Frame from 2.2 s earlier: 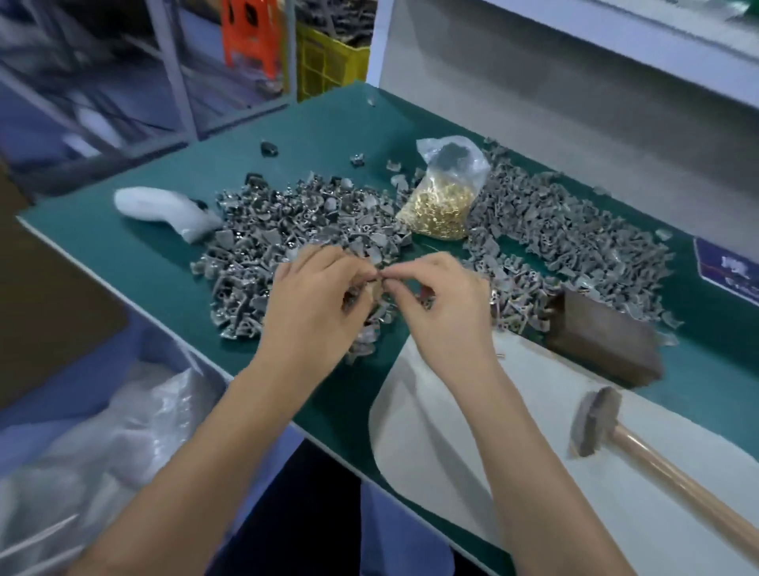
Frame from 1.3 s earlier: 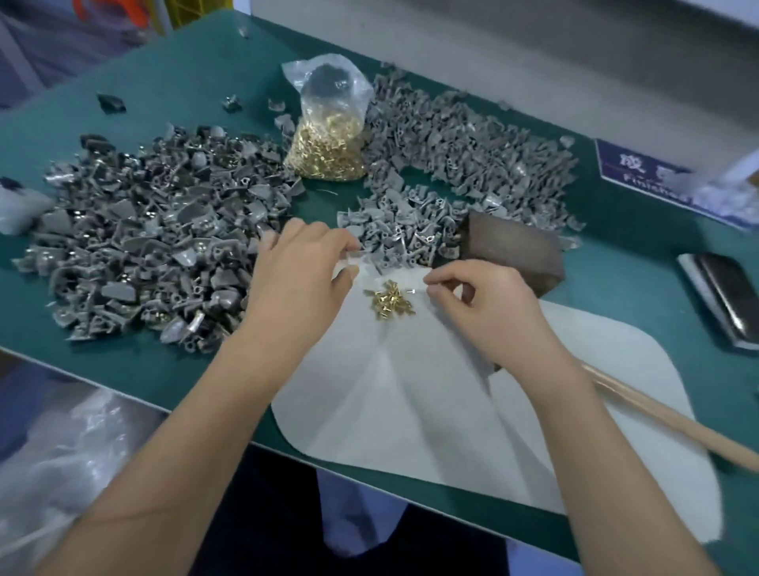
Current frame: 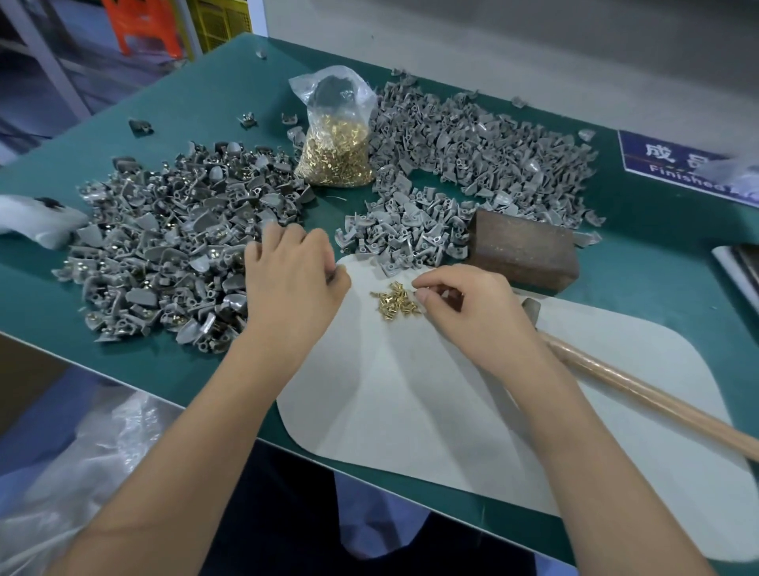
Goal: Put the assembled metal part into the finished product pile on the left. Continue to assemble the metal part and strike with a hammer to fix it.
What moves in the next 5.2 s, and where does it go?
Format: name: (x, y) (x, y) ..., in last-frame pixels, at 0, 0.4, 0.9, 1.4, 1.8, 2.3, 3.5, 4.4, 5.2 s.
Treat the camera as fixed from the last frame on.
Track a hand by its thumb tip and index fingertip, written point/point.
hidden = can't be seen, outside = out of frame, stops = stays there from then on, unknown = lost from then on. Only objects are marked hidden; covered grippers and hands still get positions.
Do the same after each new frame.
small grey metal part: hidden (397, 269) (398, 277) (387, 254) (379, 253) (365, 238) (390, 260) (525, 233) (517, 239)
left hand: (332, 265)/(324, 266) (398, 272)/(402, 256) (390, 273)/(399, 267) (375, 257)/(389, 249) (375, 261)/(381, 244) (360, 237)/(364, 234) (383, 270)/(389, 254) (520, 231)/(512, 230) (513, 238)/(515, 232)
right hand: (423, 290)/(413, 287) (409, 302)/(405, 279) (408, 307)/(405, 287) (426, 291)/(416, 284) (424, 285)/(413, 273) (394, 304)/(379, 297) (441, 269)/(423, 268) (572, 242)/(570, 236) (525, 240)/(520, 241)

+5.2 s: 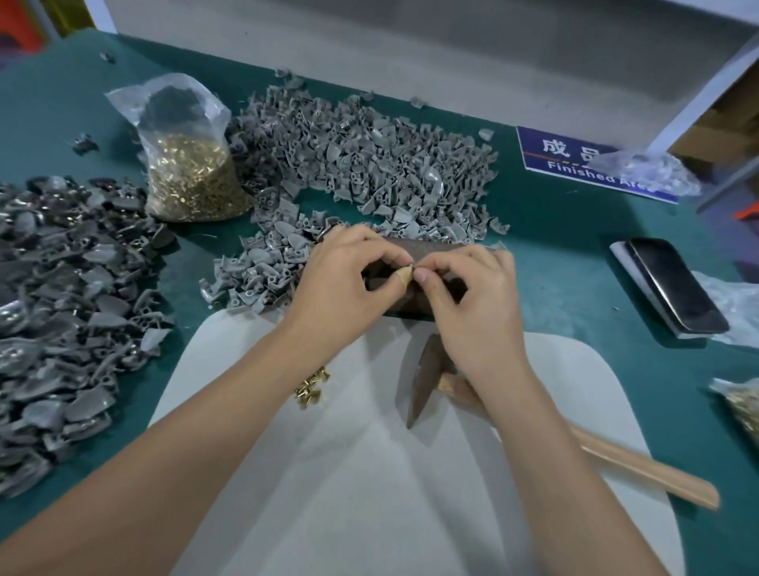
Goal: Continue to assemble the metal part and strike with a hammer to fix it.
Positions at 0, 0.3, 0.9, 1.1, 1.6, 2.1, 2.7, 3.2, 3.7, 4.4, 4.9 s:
hammer with wooden handle: (551, 431) (551, 431) (551, 431) (551, 431) (551, 431) (551, 431) (551, 431) (551, 431) (551, 431) (551, 431) (575, 426)
right hand: (422, 270)/(416, 271) (423, 264)/(418, 269) (425, 264)/(419, 270) (426, 267)/(416, 270) (424, 270)/(416, 267) (425, 266)/(412, 269) (423, 265)/(413, 263) (425, 261)/(409, 261) (425, 265)/(423, 268) (464, 300)/(460, 279) (507, 427)/(499, 391)

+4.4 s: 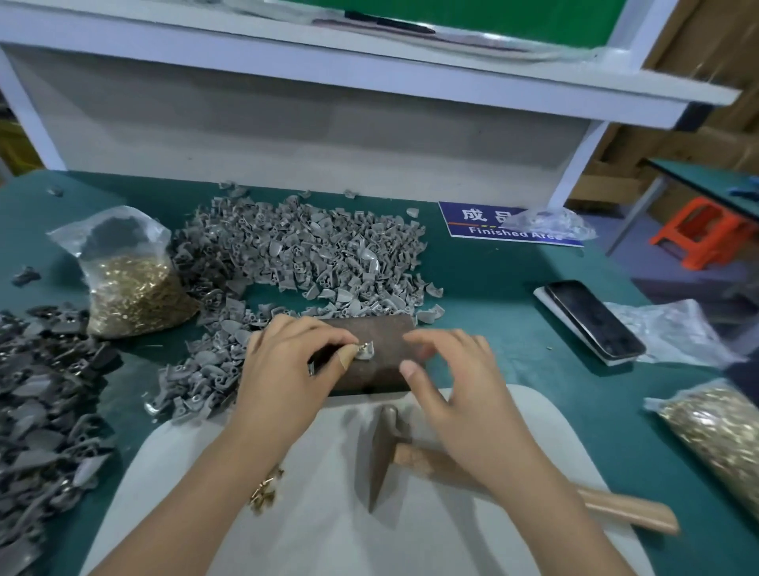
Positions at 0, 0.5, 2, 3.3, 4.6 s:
hammer with wooden handle: (510, 483) (529, 473) (492, 381) (494, 386) (515, 458)
right hand: (404, 367)/(397, 348) (468, 489)/(452, 452) (426, 335)/(421, 310) (420, 337)/(410, 312) (425, 460)/(403, 428)

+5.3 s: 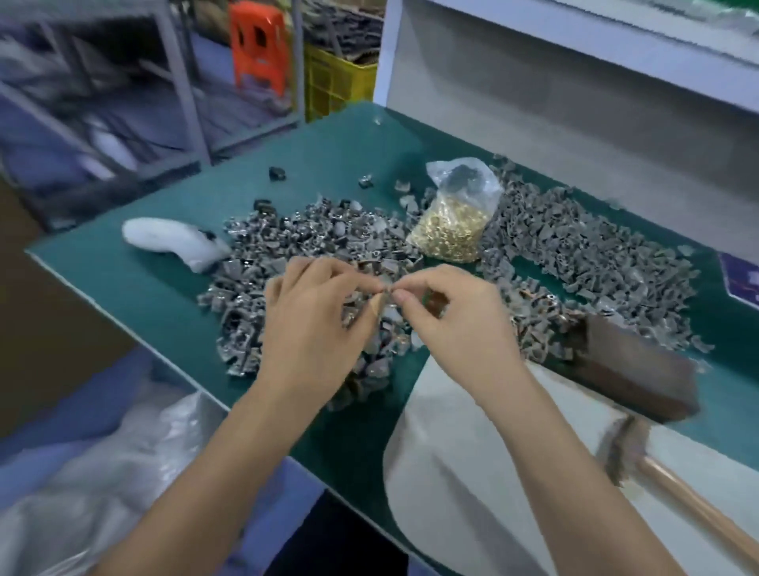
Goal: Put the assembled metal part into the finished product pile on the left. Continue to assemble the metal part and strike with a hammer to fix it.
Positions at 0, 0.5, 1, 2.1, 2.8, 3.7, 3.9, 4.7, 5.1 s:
small grey metal part: (389, 293) (372, 268) hidden hidden hidden hidden hidden hidden hidden
small grey metal part: hidden hidden hidden hidden (512, 333) (527, 343) (535, 340) (636, 350) (624, 353)
left hand: (379, 297)/(377, 289) (358, 280)/(355, 264) (456, 319)/(446, 282) (518, 358)/(524, 331) (506, 337)/(519, 327) (520, 352)/(539, 336) (532, 348)/(542, 332) (635, 351)/(640, 348) (625, 329)/(624, 322)
right hand: (402, 292)/(391, 290) (387, 275)/(381, 274) (517, 332)/(510, 332) (580, 340)/(564, 331) (548, 363)/(546, 350) (535, 405)/(522, 398) (534, 399)/(526, 393) (675, 371)/(669, 362) (662, 365)/(660, 362)

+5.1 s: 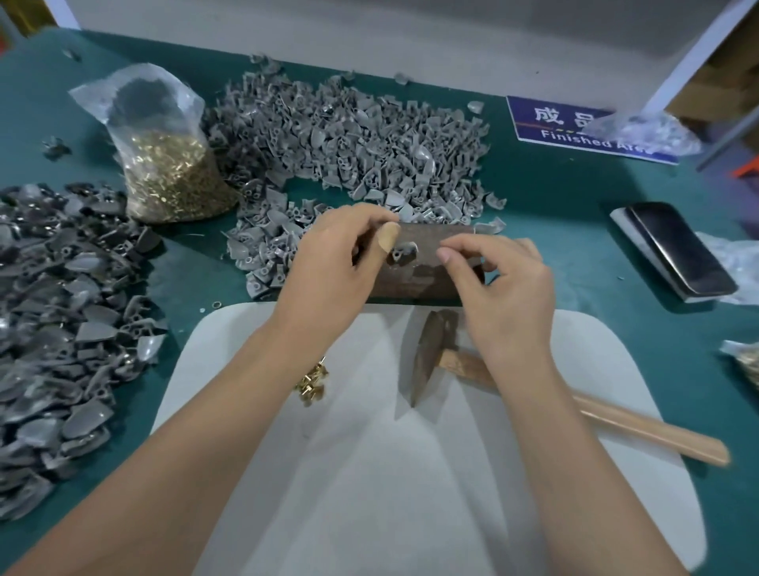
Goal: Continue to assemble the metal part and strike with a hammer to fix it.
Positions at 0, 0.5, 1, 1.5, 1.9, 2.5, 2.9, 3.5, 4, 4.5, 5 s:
hammer with wooden handle: (557, 398) (557, 398) (557, 398) (557, 398) (557, 398) (557, 398) (557, 398) (557, 398) (557, 398) (549, 397) (595, 279)
small grey metal part: (404, 253) (405, 253) (409, 255) (415, 266) (412, 266) (409, 262) (406, 262) (405, 260) (409, 263) (413, 265) (403, 258)
left hand: (393, 227)/(396, 218) (407, 262)/(409, 241) (400, 256)/(407, 241) (407, 267)/(408, 262) (406, 265)/(404, 260) (399, 265)/(398, 259) (397, 265)/(397, 257) (397, 263)/(397, 257) (403, 262)/(401, 257) (403, 262)/(402, 261) (391, 254)/(390, 258)
right hand: (445, 250)/(442, 247) (445, 253)/(440, 248) (443, 250)/(435, 233) (420, 255)/(413, 254) (422, 255)/(415, 257) (421, 257)/(418, 258) (420, 253)/(419, 258) (419, 253)/(412, 261) (419, 254)/(410, 264) (473, 383)/(481, 363) (518, 240)/(528, 211)

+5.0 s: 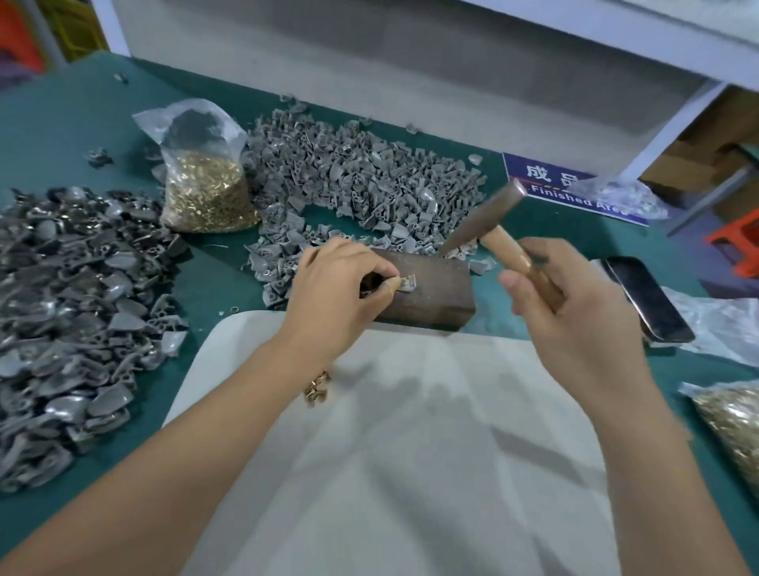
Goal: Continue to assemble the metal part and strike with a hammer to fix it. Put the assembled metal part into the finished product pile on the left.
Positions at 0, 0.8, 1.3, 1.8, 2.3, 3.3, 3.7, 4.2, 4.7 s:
hammer with wooden handle: (569, 315) (537, 339) (532, 344) (559, 346) (528, 347) (524, 416) stops
small grey metal part: (407, 283) (410, 285) (408, 286) (410, 285) (406, 286) (290, 335) (19, 332) (39, 326) hidden
left hand: (397, 279)/(395, 282) (402, 280)/(398, 280) (400, 280)/(400, 277) (403, 280)/(400, 277) (399, 276)/(397, 277) (284, 351)/(288, 340) (20, 360)/(9, 343) (22, 347)/(20, 327) (262, 356)/(266, 343)
right hand: (507, 275)/(516, 252) (499, 269)/(490, 274) (475, 277)/(459, 244) (504, 277)/(492, 244) (471, 286)/(460, 253) (304, 338)/(297, 328) (34, 329)/(20, 332) (61, 314)/(45, 314) (337, 348)/(327, 347)

